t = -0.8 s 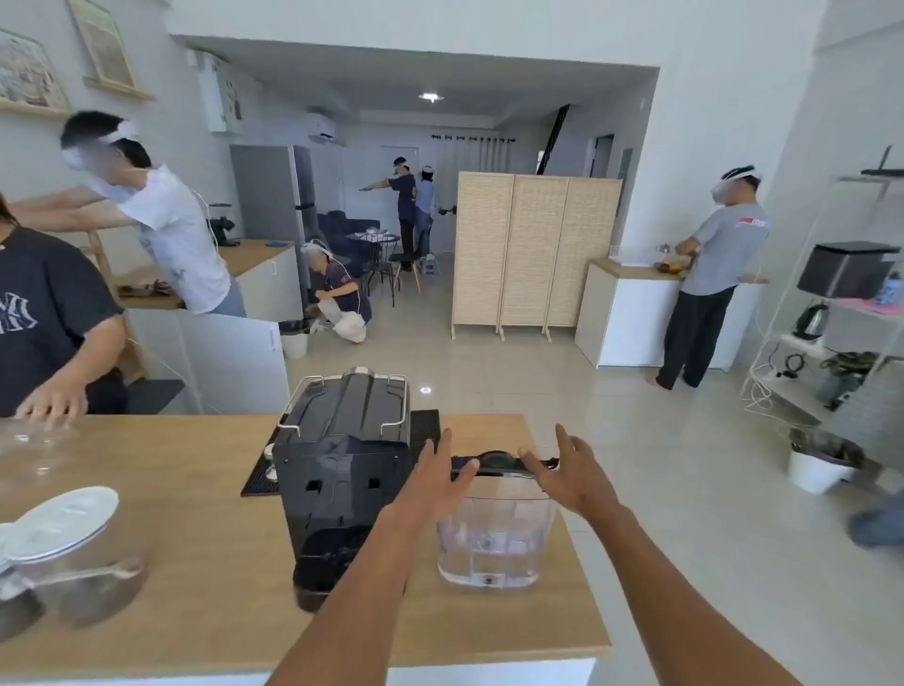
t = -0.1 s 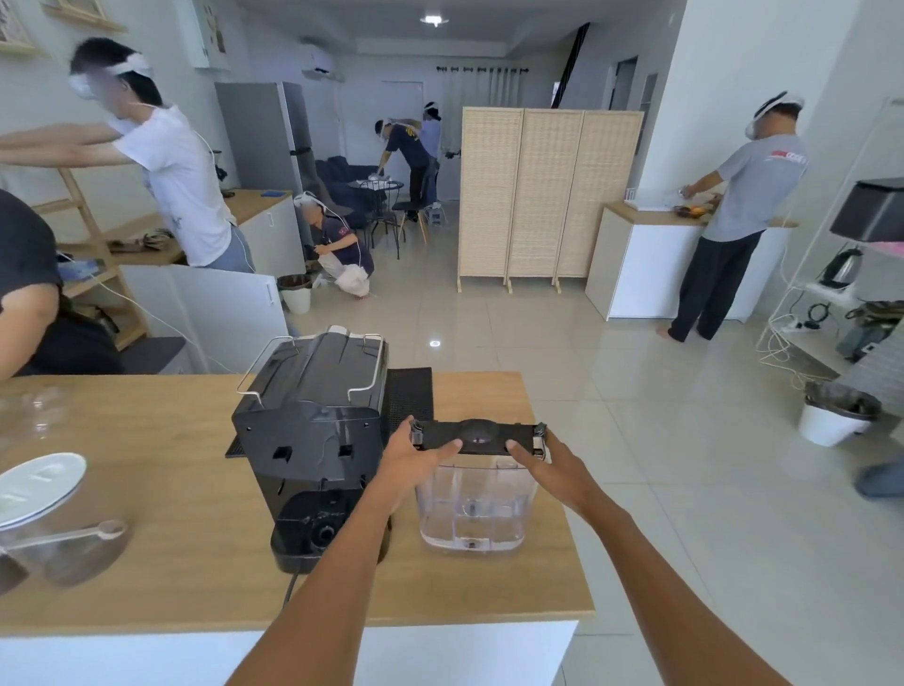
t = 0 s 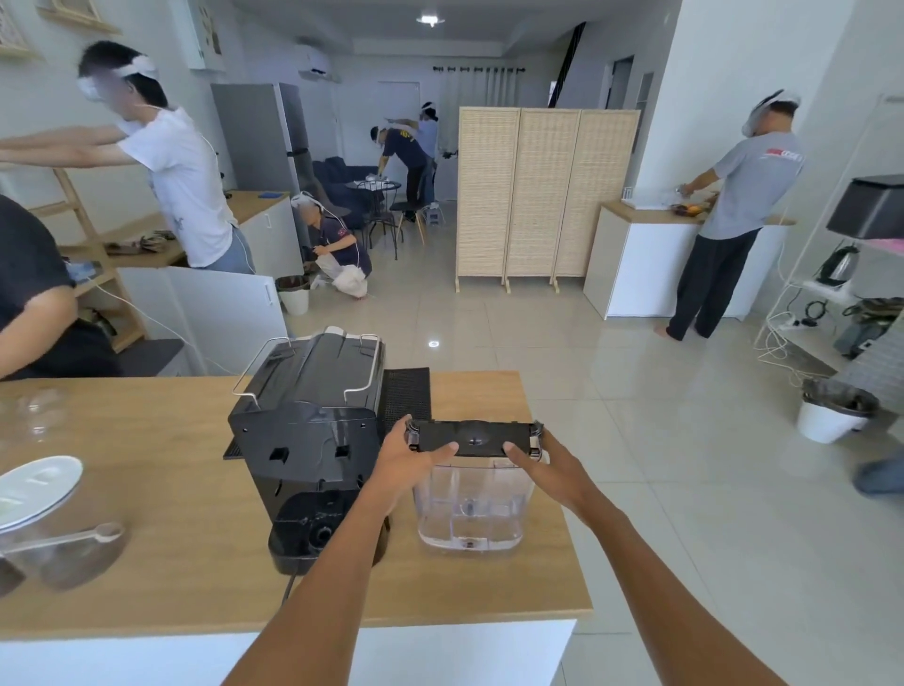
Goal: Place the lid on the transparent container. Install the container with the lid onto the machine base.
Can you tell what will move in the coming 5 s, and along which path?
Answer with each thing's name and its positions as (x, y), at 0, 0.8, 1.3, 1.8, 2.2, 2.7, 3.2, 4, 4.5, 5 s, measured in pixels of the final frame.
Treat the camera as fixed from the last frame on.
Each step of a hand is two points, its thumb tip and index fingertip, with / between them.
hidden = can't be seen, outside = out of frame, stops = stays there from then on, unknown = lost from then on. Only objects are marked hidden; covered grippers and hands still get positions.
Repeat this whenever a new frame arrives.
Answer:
transparent water tank with black hinged lid: (473, 485) (475, 482) (473, 482) (474, 483) (473, 484) (468, 490) (391, 475) (289, 466) (293, 469) (307, 478)
left hand: (456, 445)/(407, 414) (455, 437)/(414, 416) (428, 413)/(418, 405) (429, 449)/(415, 411) (451, 468)/(432, 413) (439, 479)/(418, 418) (352, 475)/(308, 399) (249, 457)/(209, 391) (252, 465)/(221, 407) (249, 480)/(228, 434)
right hand: (504, 441)/(516, 424) (523, 431)/(526, 408) (524, 415)/(523, 419) (518, 454)/(532, 412) (499, 488)/(525, 421) (502, 496)/(522, 425) (434, 480)/(458, 397) (320, 454)/(376, 386) (321, 467)/(373, 401) (337, 477)/(381, 430)

